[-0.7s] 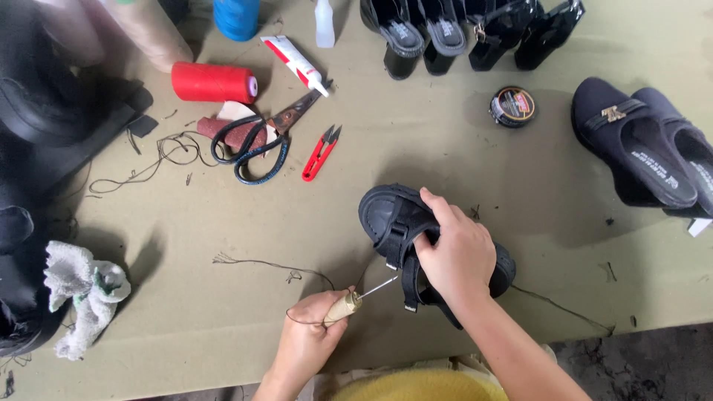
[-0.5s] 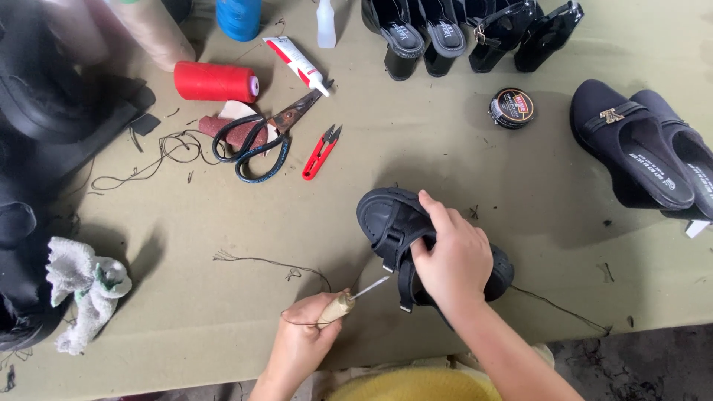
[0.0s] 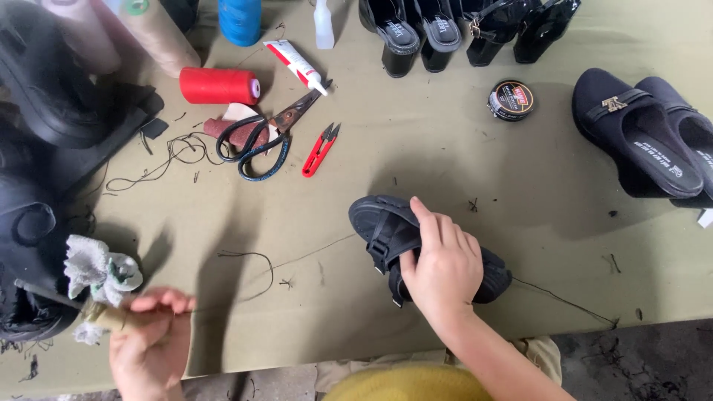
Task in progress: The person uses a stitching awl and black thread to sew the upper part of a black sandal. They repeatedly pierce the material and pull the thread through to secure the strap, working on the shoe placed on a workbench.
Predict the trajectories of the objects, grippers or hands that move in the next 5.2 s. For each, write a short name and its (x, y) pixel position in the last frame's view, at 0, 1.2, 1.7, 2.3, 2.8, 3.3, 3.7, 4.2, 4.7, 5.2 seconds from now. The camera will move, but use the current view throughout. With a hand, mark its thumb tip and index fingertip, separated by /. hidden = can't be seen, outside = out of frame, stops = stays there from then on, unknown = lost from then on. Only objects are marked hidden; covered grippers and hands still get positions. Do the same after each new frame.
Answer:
black strap sandal: (421, 247) (427, 238) (422, 238) (422, 240) (412, 266) stops
wooden-handled stitching awl: (98, 314) (327, 251) (309, 243) (316, 248) (292, 216) (335, 216) stops
black sewing thread: (267, 271) (278, 278) (269, 252) (280, 248) (243, 278) (273, 264) stops
left hand: (175, 318)/(159, 298) (351, 255)/(348, 255) (330, 244)/(331, 238) (324, 259)/(320, 256) (311, 226)/(309, 204) (353, 233)/(359, 212) stops
right hand: (421, 248)/(416, 204) (420, 220)/(429, 186) (416, 231)/(420, 194) (420, 239)/(421, 200) (416, 269)/(407, 236) (423, 266)/(411, 247) (409, 248)/(412, 248) (416, 239)/(418, 243) (431, 245)/(407, 240) (430, 254)/(400, 242)

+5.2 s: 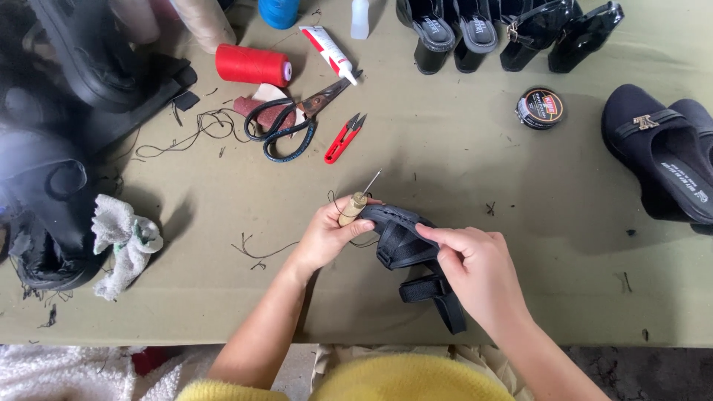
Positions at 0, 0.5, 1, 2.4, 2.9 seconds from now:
black strap sandal: (428, 258) (437, 261) (440, 260) (447, 254) (447, 254)
wooden-handled stitching awl: (355, 205) (357, 206) (357, 206) (246, 165) (298, 157)
black sewing thread: (287, 246) (289, 248) (290, 247) (294, 206) (300, 234)
left hand: (376, 226)/(378, 203) (374, 225)/(380, 207) (375, 223)/(380, 206) (264, 194)/(251, 177) (304, 188)/(301, 169)
right hand: (449, 250)/(421, 235) (476, 251)/(447, 235) (698, 319)/(691, 294) (510, 257)/(508, 226) (469, 257)/(465, 211)

